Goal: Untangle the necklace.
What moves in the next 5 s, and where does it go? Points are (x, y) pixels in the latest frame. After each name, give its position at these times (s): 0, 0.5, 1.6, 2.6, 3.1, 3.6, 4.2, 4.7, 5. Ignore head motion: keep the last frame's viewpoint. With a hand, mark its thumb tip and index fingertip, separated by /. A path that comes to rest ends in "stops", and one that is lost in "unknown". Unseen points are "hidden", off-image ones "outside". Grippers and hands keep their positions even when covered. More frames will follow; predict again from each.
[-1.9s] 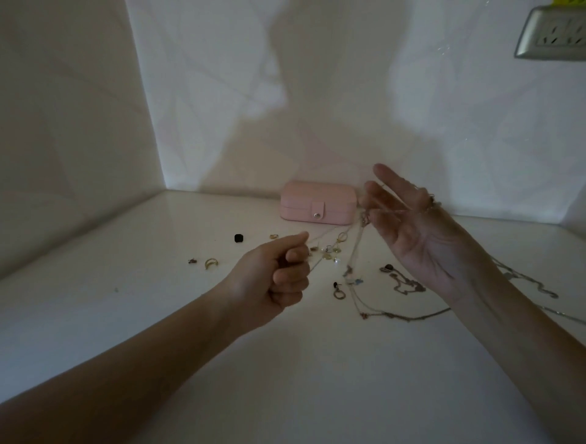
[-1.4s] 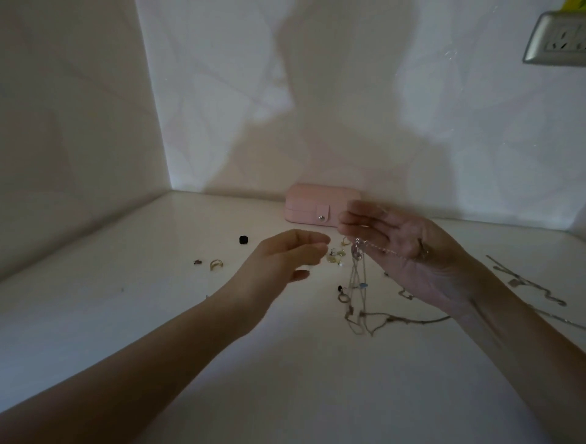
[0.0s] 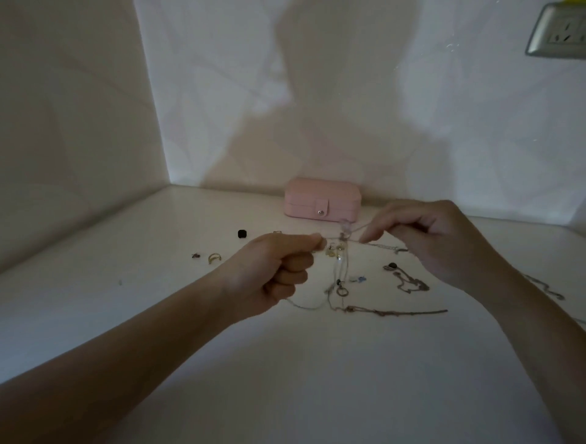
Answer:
tangled thin chain necklace: (341, 275) (344, 291) (339, 287) (331, 292) (329, 304) (333, 311) (334, 302) (337, 298) (335, 292)
left hand: (322, 240)/(320, 247) (325, 274)/(345, 284) (348, 249)/(348, 261) (335, 262)/(331, 257) (332, 261)/(330, 284) (353, 290)/(347, 270) (341, 277)/(339, 277) (332, 267)/(344, 267) (338, 261)/(335, 259)
right hand: (382, 227)/(361, 239) (348, 275)/(332, 234) (345, 264)/(336, 250) (335, 268)/(341, 264) (332, 262)/(334, 262) (336, 244)/(335, 245) (344, 283)/(330, 264) (337, 276)/(335, 267) (338, 272)/(339, 266)

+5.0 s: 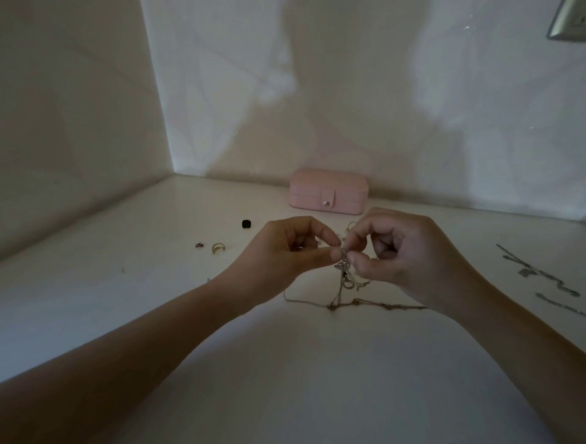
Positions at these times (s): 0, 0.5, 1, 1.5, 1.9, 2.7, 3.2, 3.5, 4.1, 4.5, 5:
left hand: (346, 252)/(343, 250) (341, 247)/(340, 252) (341, 252)/(341, 254) (340, 252)/(340, 257) (341, 257)/(337, 255) (339, 254)/(338, 258) (337, 252)/(338, 252) (336, 261)/(337, 262) (343, 252)/(344, 251) (339, 248)/(338, 250) (344, 252)/(338, 261)
right hand: (345, 264)/(346, 257) (344, 257)/(349, 253) (350, 260)/(346, 255) (342, 265)/(346, 259) (337, 265)/(345, 264) (343, 263)/(344, 261) (338, 256)/(345, 255) (333, 265)/(338, 263) (345, 256)/(346, 253) (336, 252)/(344, 256) (343, 257)/(342, 257)

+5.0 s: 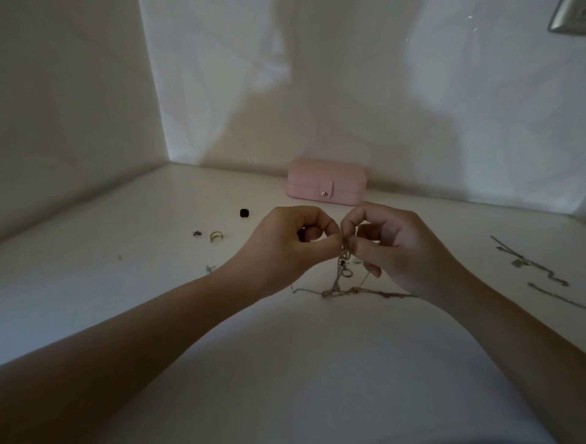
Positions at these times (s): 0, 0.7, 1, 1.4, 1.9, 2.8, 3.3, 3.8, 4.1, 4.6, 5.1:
tangled thin chain necklace: (340, 273) (341, 263) (330, 268) (327, 271) (328, 269) (326, 274) (325, 278) (323, 272) (333, 268) (312, 269) (304, 280)
left hand: (345, 240)/(339, 249) (334, 232)/(335, 243) (335, 237)/(341, 244) (330, 233)/(340, 239) (331, 243)/(331, 253) (331, 244)/(328, 246) (336, 237)/(327, 235) (327, 231)/(337, 228) (335, 234)/(335, 234) (319, 230)/(336, 226) (324, 239)/(337, 236)
right hand: (344, 244)/(343, 245) (362, 218)/(362, 219) (345, 228)/(342, 219) (336, 238)/(332, 231) (341, 236)/(336, 239) (336, 244)/(331, 240) (338, 234)/(333, 235) (339, 234)/(333, 234) (345, 228)/(337, 229) (351, 223)/(341, 228) (340, 231)/(337, 235)

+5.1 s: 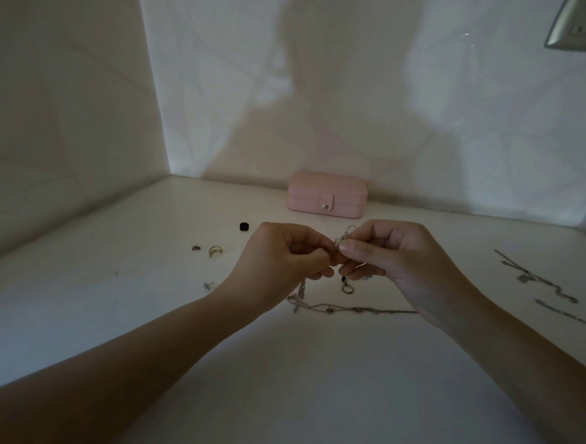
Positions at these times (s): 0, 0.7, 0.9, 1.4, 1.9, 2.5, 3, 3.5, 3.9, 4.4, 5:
tangled thin chain necklace: (304, 298) (310, 300) (312, 304) (308, 302) (326, 283) (336, 290) (368, 288) (351, 292) (340, 284) (334, 290) (304, 303)
left hand: (324, 255)/(337, 253) (348, 248)/(329, 249) (348, 246)/(318, 260) (339, 235)/(335, 237) (353, 256)/(338, 244) (345, 250)/(359, 256) (360, 266)/(368, 263) (356, 270)/(353, 265) (343, 244)/(349, 249) (326, 212)/(320, 238) (277, 170)/(297, 201)
right hand: (341, 248)/(337, 252) (348, 235)/(343, 238) (351, 233)/(346, 237) (364, 225)/(356, 227) (358, 227)/(355, 228) (374, 209)/(377, 210) (381, 214)/(373, 214) (368, 220)/(360, 221) (371, 226)/(364, 218) (376, 212)/(381, 214) (378, 217)/(381, 220)

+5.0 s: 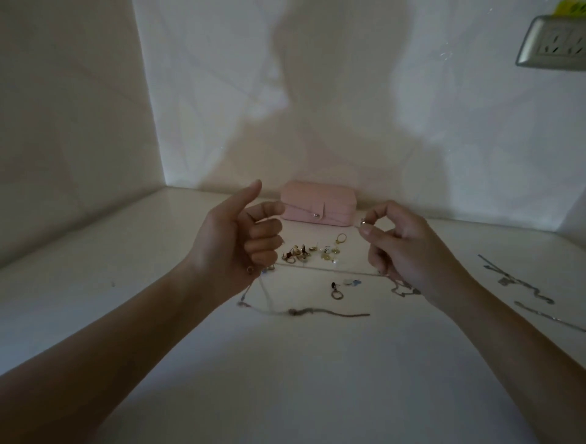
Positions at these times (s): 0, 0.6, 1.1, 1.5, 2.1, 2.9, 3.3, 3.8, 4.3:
tangled thin chain necklace: (293, 309) (315, 304) (355, 290) (346, 278) (335, 305) (343, 313) (348, 307) (341, 308) (335, 300)
left hand: (266, 184)/(285, 213) (314, 287)/(319, 280) (334, 319)/(333, 315) (280, 286)/(297, 290) (259, 302)/(259, 313) (308, 292)/(319, 292) (356, 311)/(346, 308) (340, 302)/(340, 302) (332, 277)/(331, 293)
right hand: (363, 226)/(366, 229) (407, 194)/(401, 188) (441, 194)/(443, 196) (446, 196)/(447, 199) (437, 248)/(438, 242) (358, 315)/(346, 303) (346, 309)/(346, 306) (341, 316)/(346, 308) (337, 316)/(349, 308)

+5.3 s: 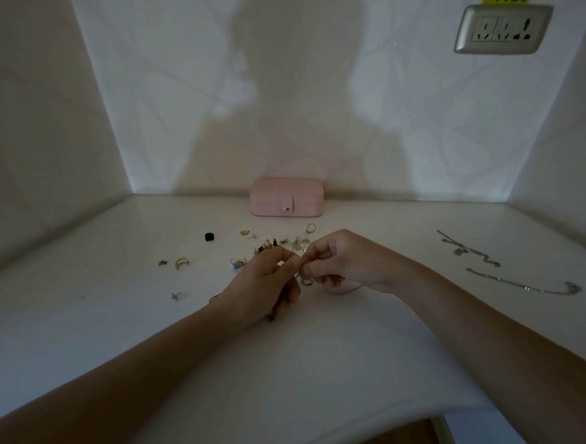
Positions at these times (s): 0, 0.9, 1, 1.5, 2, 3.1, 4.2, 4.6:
tangled thin chain necklace: (300, 270) (302, 261) (298, 263) (305, 263) (301, 256) (301, 262) (310, 263) (296, 258)
left hand: (297, 255)/(301, 274) (295, 259)/(297, 264) (292, 259)/(295, 267) (303, 258)/(297, 266) (298, 255)/(297, 259) (294, 254)/(295, 256) (308, 258)/(304, 262) (292, 257)/(294, 264)
right hand: (300, 274)/(301, 274) (297, 266)/(304, 259) (297, 258)/(301, 257) (307, 259)/(305, 260) (299, 250)/(299, 253) (300, 258)/(300, 256) (306, 254)/(305, 260) (291, 256)/(301, 263)

